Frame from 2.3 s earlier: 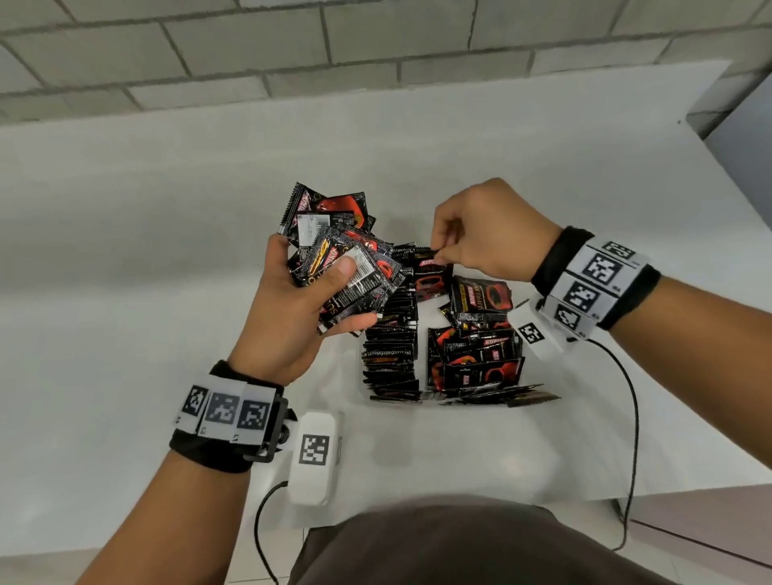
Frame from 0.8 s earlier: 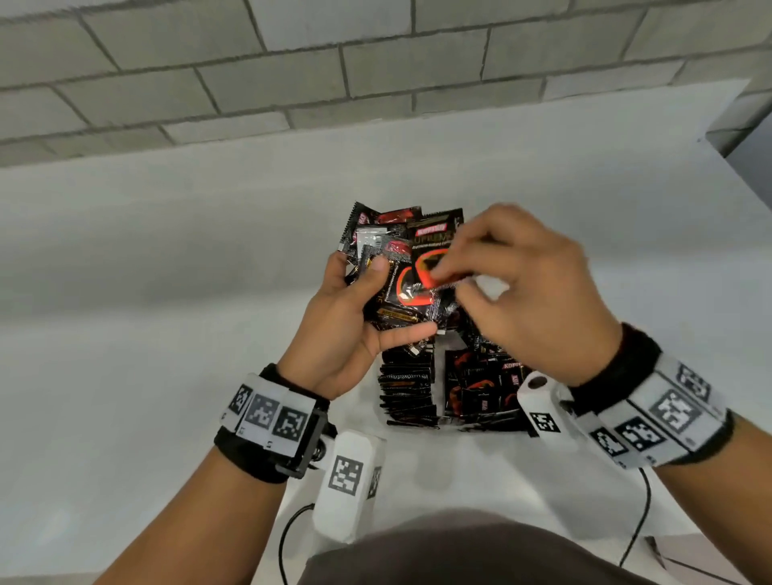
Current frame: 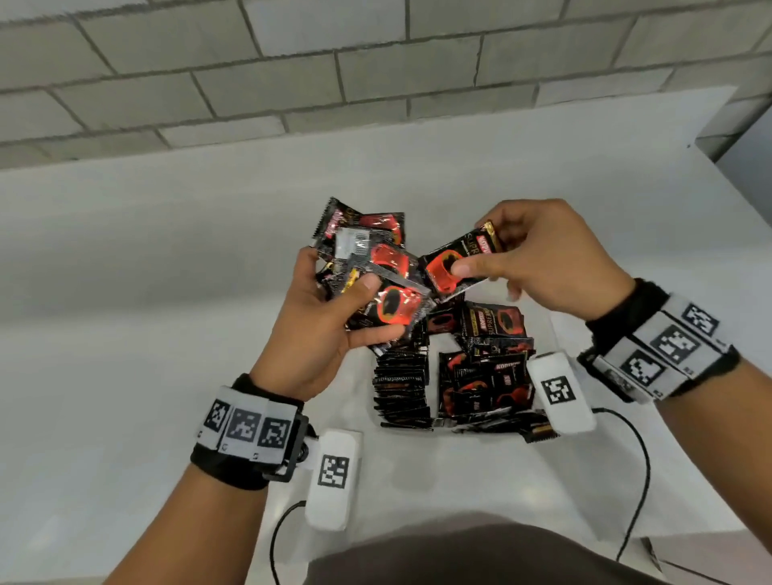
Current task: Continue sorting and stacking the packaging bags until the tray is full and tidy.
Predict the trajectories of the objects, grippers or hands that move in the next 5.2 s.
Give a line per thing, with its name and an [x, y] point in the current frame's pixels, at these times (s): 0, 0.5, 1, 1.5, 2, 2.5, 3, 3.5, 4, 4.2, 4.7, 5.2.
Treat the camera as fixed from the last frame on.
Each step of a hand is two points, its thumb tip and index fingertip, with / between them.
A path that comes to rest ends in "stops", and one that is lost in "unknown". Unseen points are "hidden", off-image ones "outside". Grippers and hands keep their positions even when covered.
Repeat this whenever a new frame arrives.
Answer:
bunch of black and red coffee sachets: [368, 265] [332, 274] [337, 275] [370, 267] [381, 276] [362, 279] [330, 278] [329, 284] [332, 283] [329, 285] [354, 283] [405, 275]
black and red coffee sachet: [461, 261] [451, 289] [442, 299] hidden hidden hidden hidden hidden hidden hidden hidden hidden
black and red coffee sachet: [386, 300] [350, 303] [355, 305] [395, 310] [436, 300] [491, 254] [467, 288] [442, 311] [441, 313] [443, 314] [440, 323] hidden
black and red coffee sachet: [388, 261] [349, 266] [356, 267] [397, 265] [400, 271] [374, 282] [342, 280] [341, 286] [345, 285] [342, 286] [364, 287] [447, 306]
left hand: [373, 280]/[355, 254] [332, 286]/[315, 262] [337, 285]/[323, 262] [376, 279]/[364, 256] [392, 288]/[380, 258] [363, 285]/[347, 255] [332, 286]/[316, 259] [330, 291]/[313, 264] [333, 288]/[318, 262] [330, 290]/[315, 261] [352, 289]/[341, 264] [425, 306]/[405, 273]
right hand: [453, 269]/[473, 246] [454, 295]/[446, 285] [447, 303]/[447, 288] [393, 293]/[414, 263] [457, 314]/[427, 229] [475, 263]/[481, 263] [459, 280]/[462, 270] [446, 302]/[451, 296] [446, 310]/[454, 305] [450, 305]/[456, 297] [420, 270]/[438, 263] [438, 315]/[459, 296]

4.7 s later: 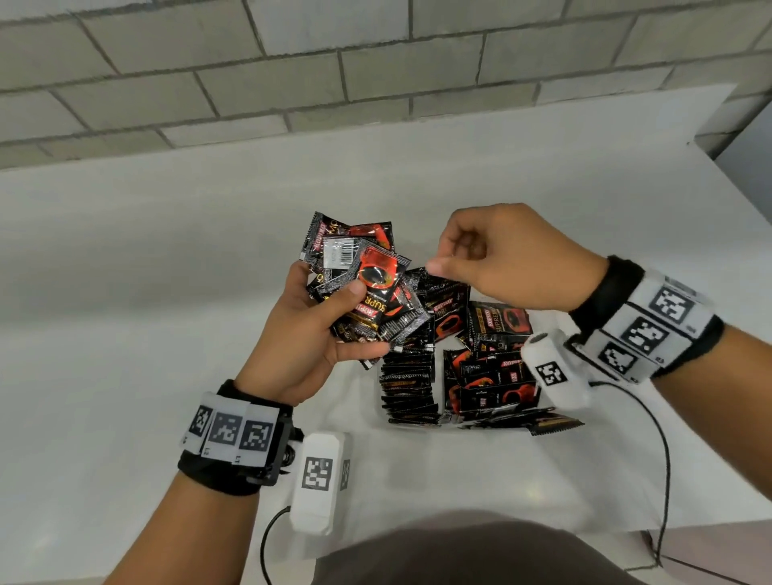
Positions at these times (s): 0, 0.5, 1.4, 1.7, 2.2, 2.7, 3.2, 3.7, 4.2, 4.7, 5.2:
bunch of black and red coffee sachets: [362, 280] [413, 272] [355, 283] [350, 283] [345, 280] [349, 280] [366, 285] [391, 276] [375, 270] [336, 275] [339, 281]
black and red coffee sachet: [373, 283] [456, 302] [467, 303] [454, 300] [447, 313] [449, 315] [450, 324] hidden hidden hidden hidden
black and red coffee sachet: hidden hidden [369, 299] [364, 299] [359, 298] [364, 296] [377, 300] [427, 298] [467, 269] [466, 292] [446, 313]
black and red coffee sachet: hidden hidden hidden hidden hidden hidden hidden hidden [399, 300] [361, 299] [361, 306]
left hand: [360, 286]/[348, 261] [434, 301]/[412, 269] [353, 285]/[341, 264] [349, 285]/[335, 264] [345, 283]/[331, 262] [351, 282]/[337, 260] [364, 297]/[355, 264] [400, 290]/[386, 259] [376, 289]/[358, 258] [339, 291]/[317, 261] [338, 297]/[319, 264]
right hand: [428, 267]/[444, 259] [447, 311]/[467, 292] [473, 299]/[459, 287] [457, 307]/[450, 289] [445, 321]/[450, 291] [443, 308]/[454, 284] [419, 262]/[439, 257] [447, 295]/[459, 282] [462, 273]/[447, 242] [470, 291]/[481, 273] [455, 311]/[458, 300]

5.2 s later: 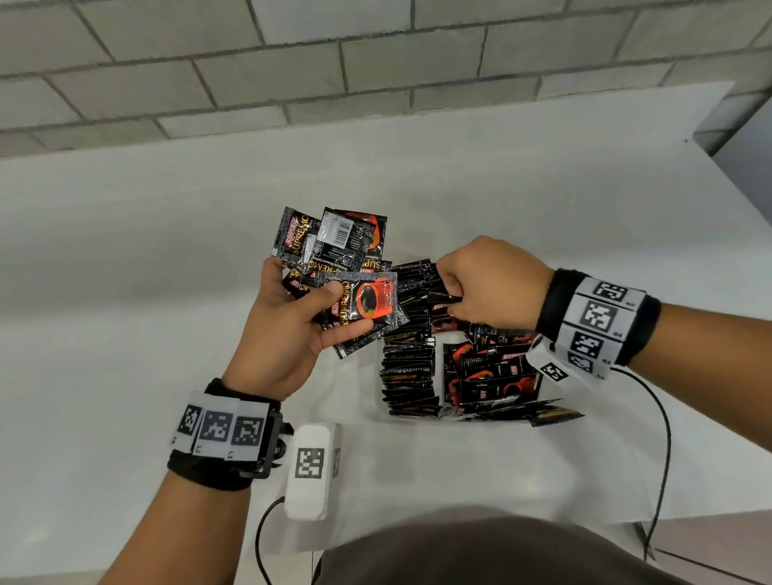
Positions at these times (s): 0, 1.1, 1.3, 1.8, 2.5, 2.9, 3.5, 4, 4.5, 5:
bunch of black and red coffee sachets: [340, 273] [390, 277] [363, 273] [349, 278] [350, 277] [365, 256] [371, 265] [384, 271] [342, 272] [342, 270]
black and red coffee sachet: [362, 298] [453, 280] [481, 257] [450, 311] [447, 324] hidden hidden hidden hidden hidden
black and red coffee sachet: hidden [415, 327] [388, 315] [374, 319] [377, 319] [401, 306] [411, 274] [454, 288] [460, 271] [469, 325]
black and red coffee sachet: hidden hidden hidden hidden hidden hidden hidden [410, 304] [374, 301] [373, 300]
black and red coffee sachet: hidden hidden hidden hidden hidden hidden hidden [379, 269] [332, 266] [332, 264]
left hand: [339, 289]/[320, 256] [388, 271]/[378, 255] [359, 268]/[348, 252] [342, 273]/[329, 256] [344, 272]/[335, 255] [365, 268]/[357, 249] [385, 276]/[380, 253] [393, 288]/[378, 256] [347, 280]/[333, 251] [347, 278]/[333, 249]
right hand: [456, 304]/[458, 293] [455, 283]/[423, 229] [473, 243]/[450, 221] [452, 307]/[457, 300] [452, 315]/[467, 296] [404, 311]/[429, 299] [416, 315]/[409, 298] [447, 279]/[451, 254] [477, 268]/[480, 258] [480, 331]/[487, 323]

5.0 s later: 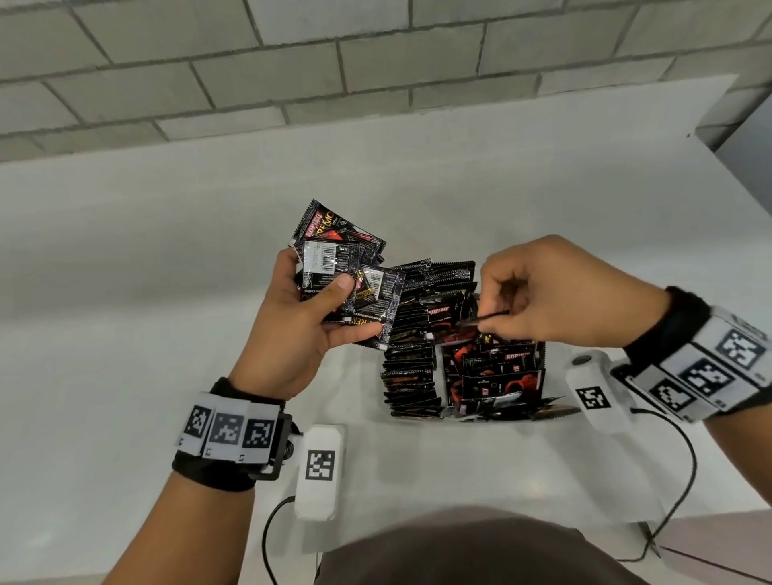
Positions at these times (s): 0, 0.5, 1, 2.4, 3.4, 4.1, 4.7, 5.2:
bunch of black and red coffee sachets: [343, 271] [349, 272] [352, 276] [394, 268] [349, 267] [400, 285] [384, 273] [394, 277]
black and red coffee sachet: [470, 326] [455, 328] [452, 329] hidden hidden hidden hidden hidden
black and red coffee sachet: [374, 302] [378, 303] [380, 303] [444, 296] [448, 320] hidden hidden hidden
black and red coffee sachet: [332, 265] [338, 267] [341, 268] [399, 270] [353, 266] [441, 272] [417, 271] [465, 284]
left hand: [347, 280]/[333, 251] [351, 282]/[339, 252] [355, 283]/[344, 257] [403, 300]/[395, 265] [360, 293]/[349, 263] [409, 289]/[409, 265] [392, 269]/[404, 265] [394, 286]/[392, 262]
right hand: [482, 332]/[488, 323] [459, 318]/[472, 313] [450, 316]/[471, 292] [452, 283]/[449, 257] [449, 331]/[460, 292] [451, 269]/[440, 262] [448, 295]/[416, 280] [467, 281]/[458, 257]

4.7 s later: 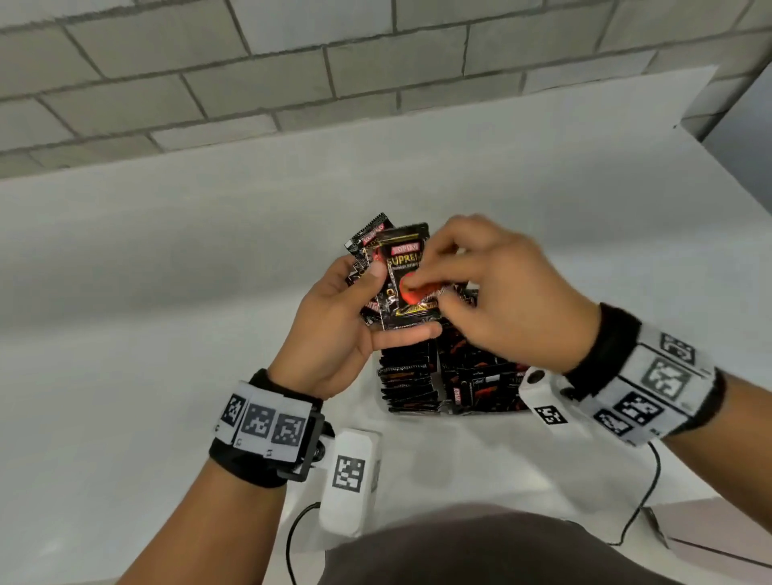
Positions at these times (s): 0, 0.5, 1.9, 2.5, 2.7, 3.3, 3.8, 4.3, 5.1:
bunch of black and red coffee sachets: [376, 271] [386, 275] [385, 278] [349, 269] [345, 271] [356, 279] [415, 322] [414, 380] [413, 381]
black and red coffee sachet: [408, 268] [456, 279] hidden hidden hidden hidden hidden hidden hidden
black and red coffee sachet: hidden [397, 287] [400, 291] [468, 271] [467, 303] [448, 309] hidden hidden hidden
left hand: [383, 267]/[396, 263] [386, 283]/[384, 261] [388, 282]/[384, 263] [352, 278]/[353, 259] [345, 280]/[346, 260] [359, 285]/[352, 263] [404, 324]/[416, 297] [402, 377]/[447, 341] [397, 378]/[403, 367]
right hand: [439, 290]/[407, 277] [457, 276]/[447, 253] [423, 271]/[444, 272] [484, 280]/[453, 215] [487, 294]/[466, 289] [440, 323]/[458, 302] [441, 317]/[479, 301] [455, 333]/[457, 346] [475, 359]/[468, 353]

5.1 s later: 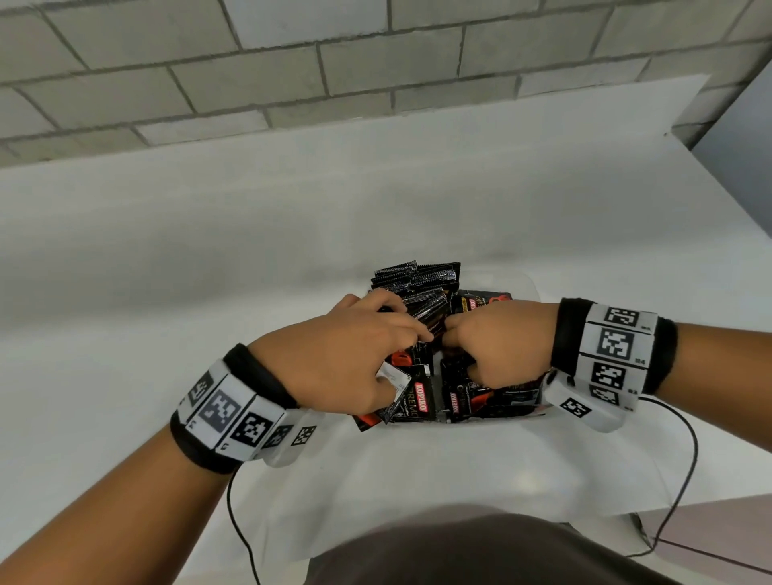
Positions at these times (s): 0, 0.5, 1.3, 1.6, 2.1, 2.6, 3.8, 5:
bunch of black and red coffee sachets: [403, 388] [401, 373] [392, 294] [385, 297] [347, 286] [331, 299] [319, 314] [316, 326]
black and red coffee sachet: hidden hidden [435, 313] [436, 318] [491, 276] [448, 328] [424, 334] [424, 338]
left hand: [387, 385]/[393, 374] [385, 370]/[421, 347] [397, 291]/[397, 268] [392, 295]/[388, 273] [343, 284]/[342, 266] [328, 295]/[324, 275] [315, 311]/[313, 290] [312, 322]/[312, 302]
right hand: [466, 365]/[459, 358] [454, 358]/[445, 362] [430, 307]/[421, 269] [445, 313]/[427, 277] [471, 292]/[474, 279] [461, 312]/[456, 316] [431, 351]/[472, 362] [433, 422]/[436, 411]

